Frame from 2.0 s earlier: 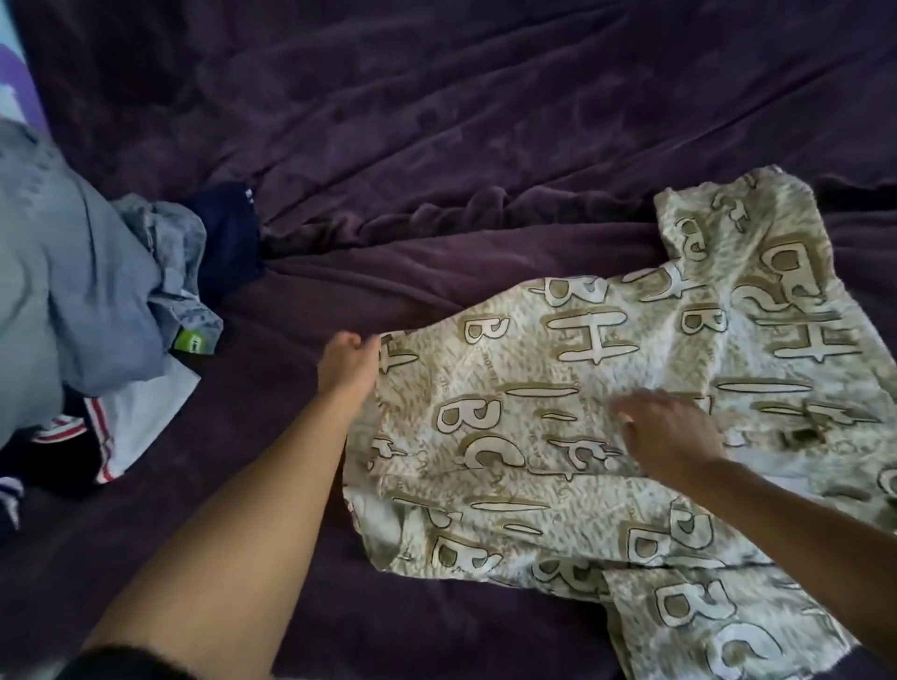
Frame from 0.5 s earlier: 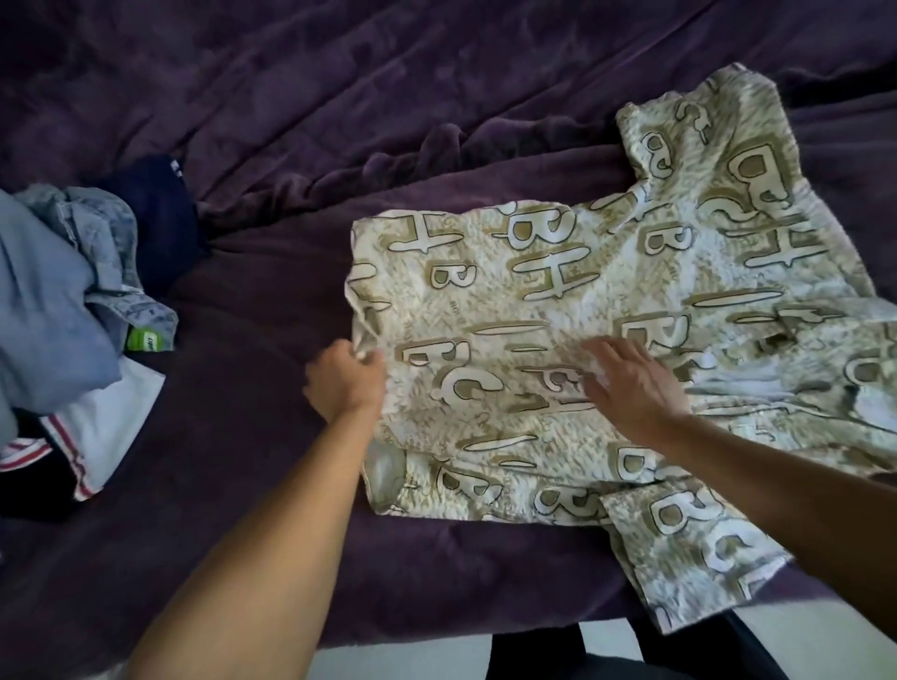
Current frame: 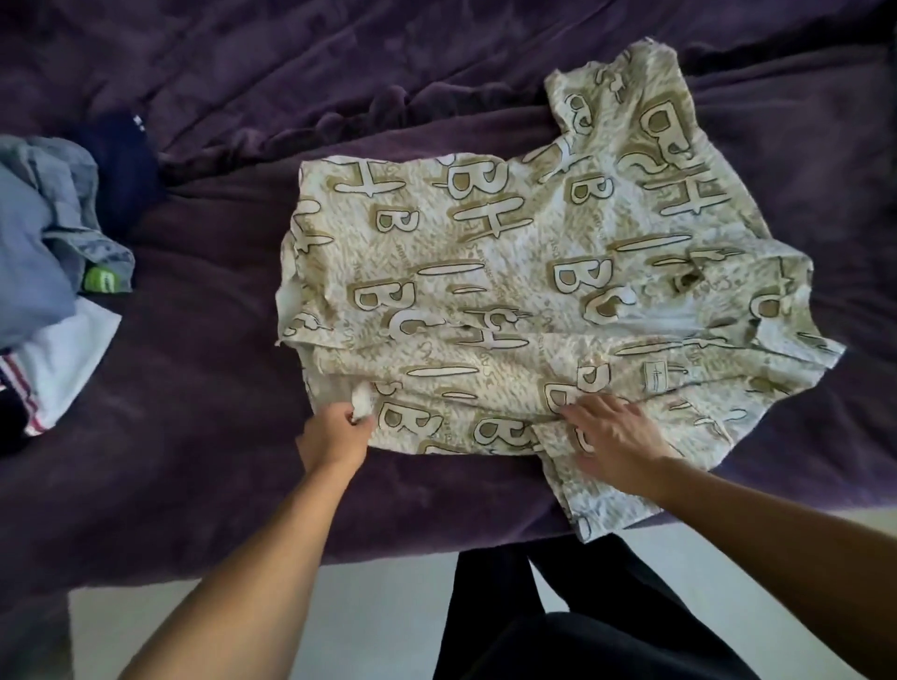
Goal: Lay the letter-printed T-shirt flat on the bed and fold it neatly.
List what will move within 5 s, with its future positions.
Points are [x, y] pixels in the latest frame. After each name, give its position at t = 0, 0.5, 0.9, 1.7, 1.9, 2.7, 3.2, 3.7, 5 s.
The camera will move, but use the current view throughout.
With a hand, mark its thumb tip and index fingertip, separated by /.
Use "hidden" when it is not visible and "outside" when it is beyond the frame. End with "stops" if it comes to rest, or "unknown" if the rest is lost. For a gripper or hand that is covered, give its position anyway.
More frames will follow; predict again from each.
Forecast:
beige letter-printed shirt: [547, 301] [554, 330] [546, 329] [547, 331] [558, 315] [515, 233] [545, 231] [565, 214] [486, 239]
left hand: [372, 416]/[357, 429] [366, 506]/[356, 487] [521, 521]/[522, 469] [462, 494]/[453, 486] [434, 481]/[431, 473] [429, 199]/[423, 177] [475, 197]/[473, 167] [539, 161]/[534, 133] [498, 230]/[503, 219]
right hand: [570, 446]/[561, 406] [646, 487]/[614, 462] [655, 531]/[651, 525] [692, 503]/[666, 466] [734, 434]/[709, 415] [642, 145]/[683, 108] [656, 17]/[680, 5] [667, 46]/[670, 25] [569, 290]/[571, 249]

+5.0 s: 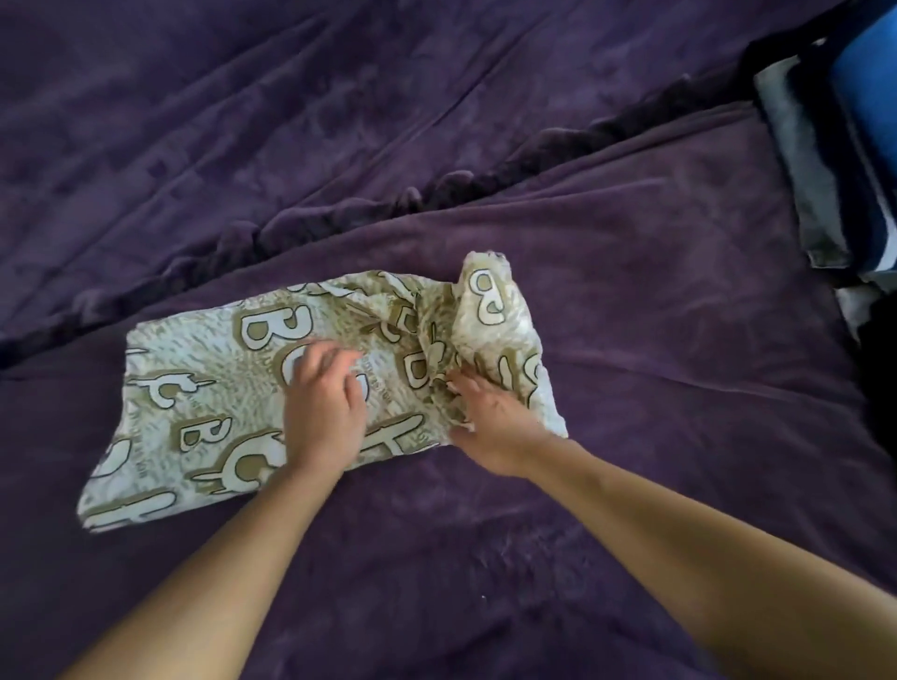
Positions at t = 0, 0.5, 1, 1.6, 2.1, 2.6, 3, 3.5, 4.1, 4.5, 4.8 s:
beige letter-printed shirt: [336, 386] [323, 384] [243, 400] [133, 434] outside outside [11, 469] [135, 577] hidden hidden outside
left hand: [347, 375]/[357, 357] [442, 411]/[458, 372] [294, 422]/[312, 391] [127, 486]/[132, 454] outside [115, 411]/[112, 367] [138, 350]/[124, 302] [238, 393]/[208, 398] outside outside outside
right hand: [447, 427]/[450, 370] [500, 350]/[532, 306] [450, 324]/[485, 302] [339, 353]/[387, 325] [42, 473]/[89, 411] [171, 447]/[179, 387] [178, 457]/[224, 398] [312, 534]/[334, 492] outside outside outside

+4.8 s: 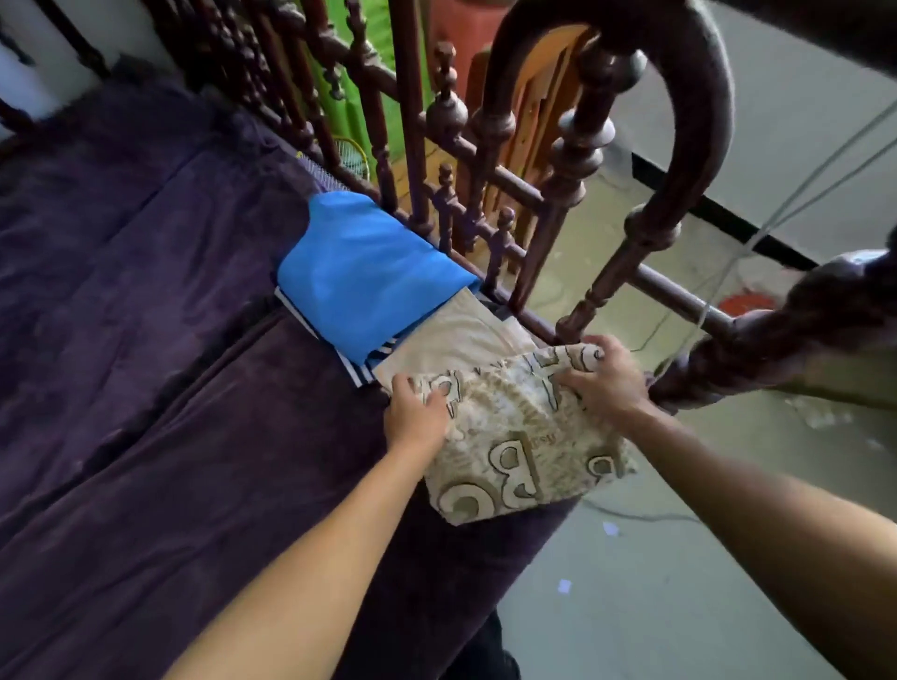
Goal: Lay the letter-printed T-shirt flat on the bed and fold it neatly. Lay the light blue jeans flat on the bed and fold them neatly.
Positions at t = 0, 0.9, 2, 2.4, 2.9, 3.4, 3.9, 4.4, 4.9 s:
beige letter-printed shirt: [521, 432] [536, 430] [486, 479] stops
left hand: [435, 385]/[418, 377] [500, 448]/[490, 405] outside unknown
right hand: [555, 372]/[578, 340] [512, 406]/[508, 366] outside outside outside unknown

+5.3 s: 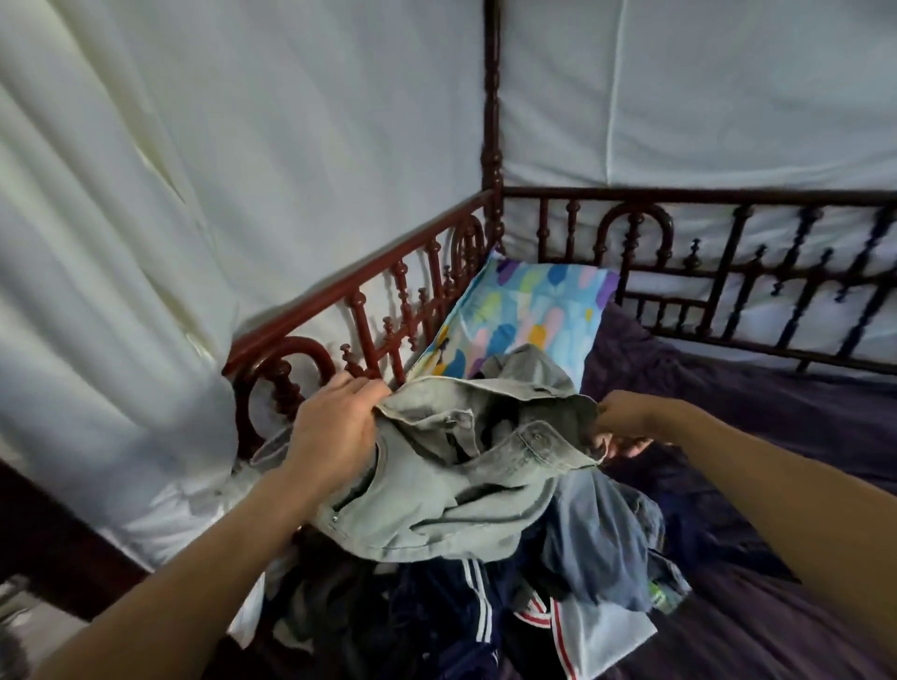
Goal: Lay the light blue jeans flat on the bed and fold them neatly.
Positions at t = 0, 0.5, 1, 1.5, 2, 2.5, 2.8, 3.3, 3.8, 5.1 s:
light blue jeans: [455, 470] [440, 338] [459, 328] [675, 220] [808, 511] outside outside outside outside outside
left hand: [361, 413]/[384, 401] [324, 187]/[376, 165] [320, 142]/[330, 120] outside [715, 183]/[681, 145] [828, 538]/[790, 464] outside outside outside [688, 672]/[666, 656]
right hand: [602, 442]/[600, 450] [601, 317]/[597, 253] [676, 118]/[672, 149] unknown

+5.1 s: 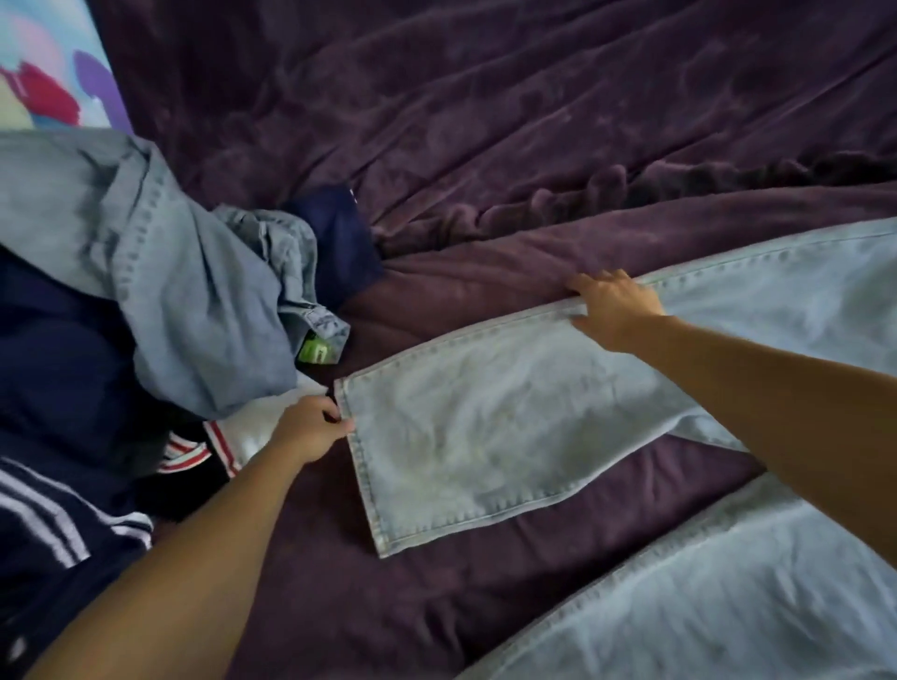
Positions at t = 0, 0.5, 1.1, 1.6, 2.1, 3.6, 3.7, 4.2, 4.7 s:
light blue jeans: [673, 414] [680, 379] [765, 432] [794, 538] [691, 447] [797, 453] [819, 483] [890, 445] [762, 341]
left hand: [355, 424]/[337, 417] [318, 293]/[314, 285] [571, 624]/[543, 581] outside [401, 462]/[382, 441] [823, 643]/[806, 636] [832, 654]/[816, 649] [891, 521]/[861, 506] [789, 242]/[769, 221]
right hand: [573, 316]/[572, 282] [601, 235]/[605, 217] [681, 548]/[644, 500] [703, 587]/[732, 593] [665, 466]/[663, 421] outside outside outside outside

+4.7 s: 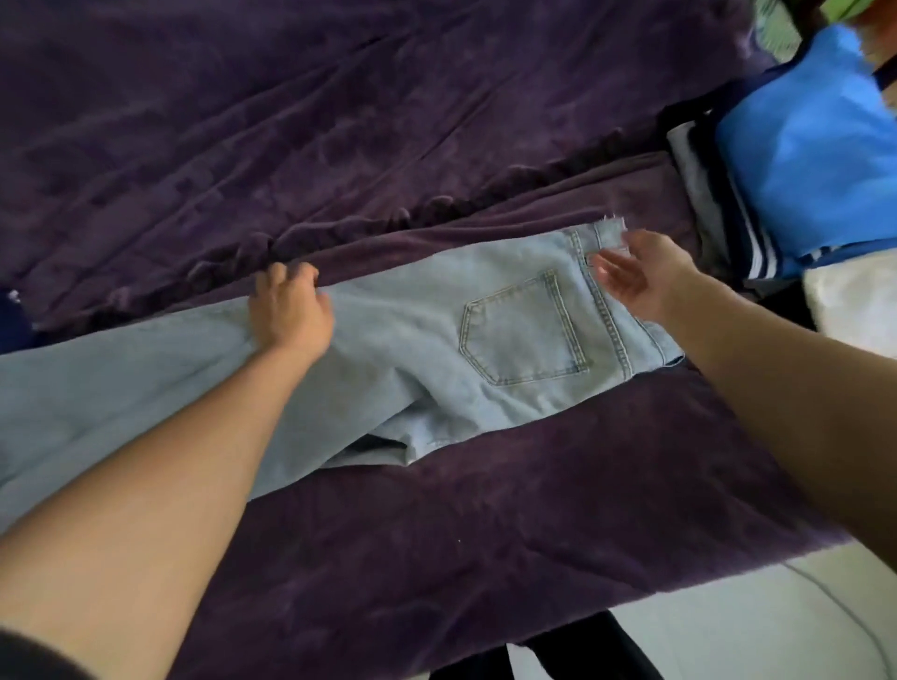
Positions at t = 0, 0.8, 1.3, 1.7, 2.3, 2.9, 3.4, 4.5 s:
light blue jeans: [378, 365] [356, 371] [228, 395] [275, 377] [252, 387] [237, 388] [257, 383] [420, 350]
left hand: [314, 291]/[307, 274] [66, 591]/[20, 595] outside outside outside [1, 415]/outside [1, 414]/outside [384, 374]/[364, 337]
right hand: [615, 239]/[605, 249] [355, 459]/[355, 451] [259, 472]/[276, 462] [280, 471]/[291, 424] [189, 419]/[202, 390] [184, 317]/[190, 283] [209, 404]/[231, 359] [602, 299]/[648, 291]

